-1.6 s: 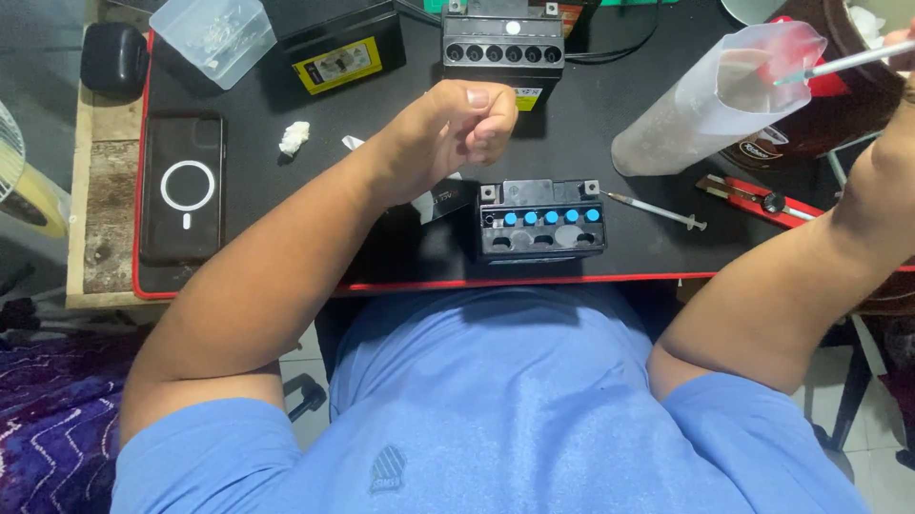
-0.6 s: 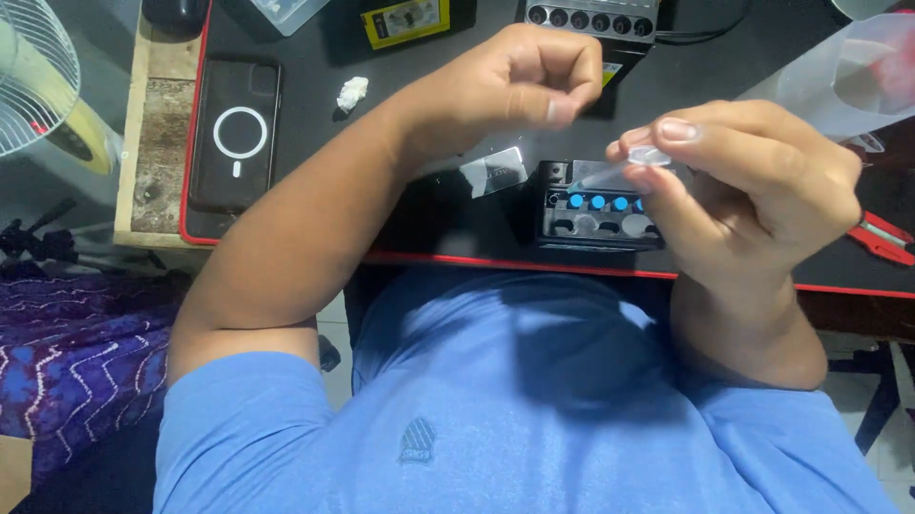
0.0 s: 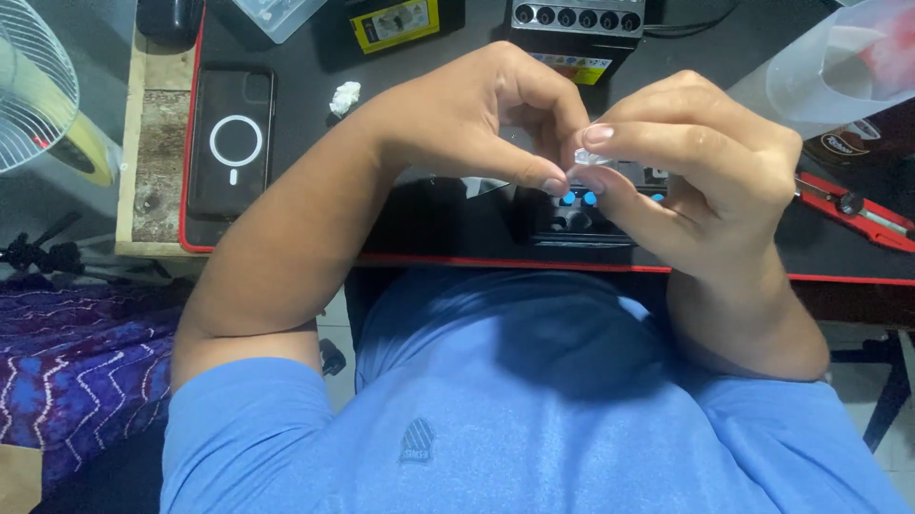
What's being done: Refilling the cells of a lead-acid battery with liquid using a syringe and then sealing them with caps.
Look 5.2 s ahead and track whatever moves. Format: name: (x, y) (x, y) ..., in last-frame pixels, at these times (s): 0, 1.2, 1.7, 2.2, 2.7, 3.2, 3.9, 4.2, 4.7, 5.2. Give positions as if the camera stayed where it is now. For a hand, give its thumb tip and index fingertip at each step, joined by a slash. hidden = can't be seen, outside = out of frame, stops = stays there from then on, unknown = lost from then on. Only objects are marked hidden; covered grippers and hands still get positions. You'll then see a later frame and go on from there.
syringe with teal needle hub: (579, 166) (578, 163) (589, 150) (603, 143) (606, 141) (592, 136) (575, 160) (576, 159) (579, 170) (584, 173)
left hand: (566, 198)/(580, 169) (557, 195)/(570, 181) (556, 195)/(575, 176) (555, 193)/(569, 179) (554, 195)/(565, 180) (553, 196)/(570, 162) (554, 189)/(571, 159) (553, 195)/(580, 158) (555, 201)/(582, 172) (562, 198)/(582, 180)
right hand: (580, 161)/(593, 139) (600, 125)/(608, 131) (617, 111)/(648, 93) (681, 106)/(700, 73) (701, 90)/(719, 47) (586, 160)/(692, 14) (577, 148)/(601, 127) (580, 148)/(606, 121) (583, 167)/(602, 146) (600, 153)/(616, 141)

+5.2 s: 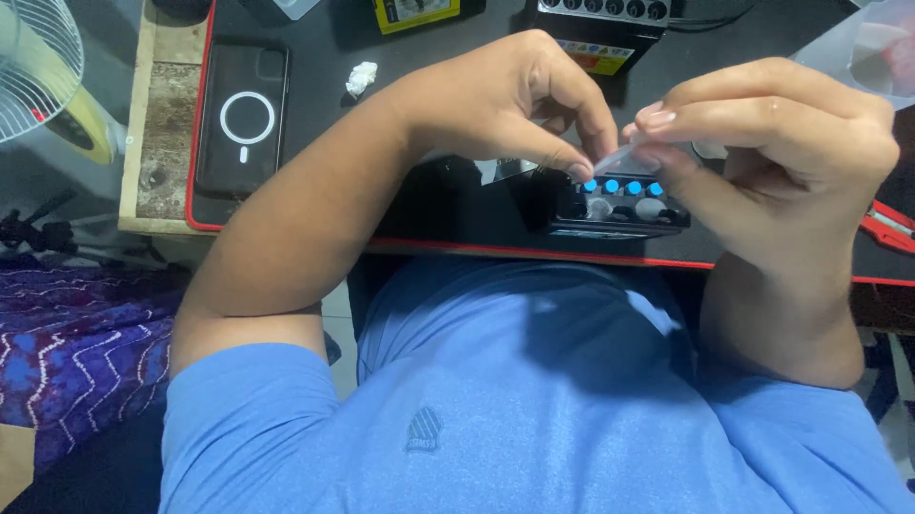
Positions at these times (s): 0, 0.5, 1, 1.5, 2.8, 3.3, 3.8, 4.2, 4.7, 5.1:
syringe with teal needle hub: (615, 158) (622, 158) (653, 142) (661, 139) hidden hidden hidden (733, 121) (687, 135) (661, 152)
left hand: (589, 184)/(611, 166) (586, 184)/(606, 172) (589, 182)/(605, 172) (591, 182)/(605, 171) (596, 10)/(585, 62) (611, 5)/(584, 61) (577, 48)/(558, 69) (552, 35)/(527, 49) (523, 113)/(498, 121) (546, 108)/(528, 108)
right hand: (634, 138)/(652, 126) (659, 125)/(668, 125) (738, 118)/(795, 43) (755, 105)/(786, 52) unknown

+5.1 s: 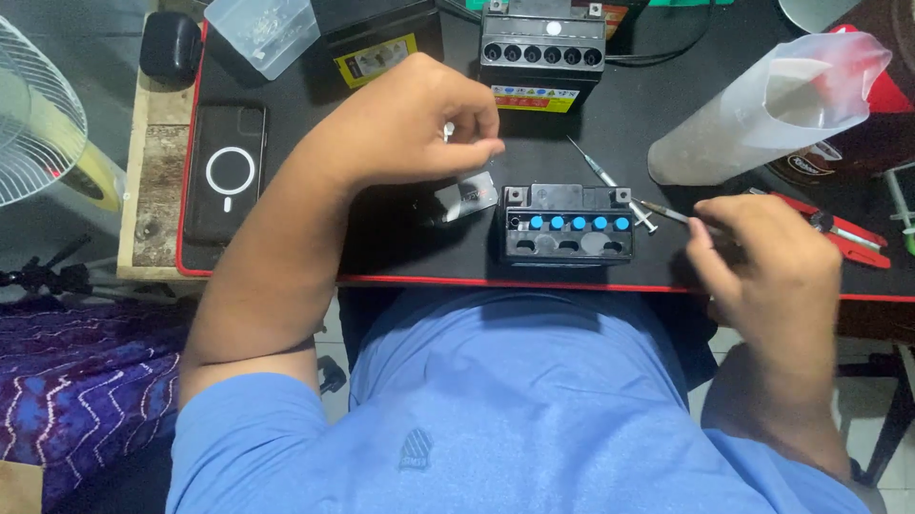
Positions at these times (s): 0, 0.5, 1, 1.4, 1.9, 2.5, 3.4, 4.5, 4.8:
syringe with brown needle hub: (675, 217) (686, 221) (686, 220) (688, 223) (685, 220) (693, 222) (685, 212) (576, 194) (556, 198)
left hand: (497, 149)/(481, 150) (534, 209)/(520, 218) (534, 200)/(504, 218) (531, 196)/(503, 211) (502, 219)/(501, 226) (435, 183)/(446, 176) (476, 107)/(482, 103) (501, 140)/(511, 132) (513, 176)/(520, 164)
right hand: (698, 220)/(700, 210) (716, 242)/(715, 218) (713, 240)/(716, 217) (708, 247)/(716, 216) (709, 252)/(714, 220) (732, 251)/(732, 242) (716, 229)/(728, 212) (576, 195)/(619, 165) (550, 201)/(572, 171)

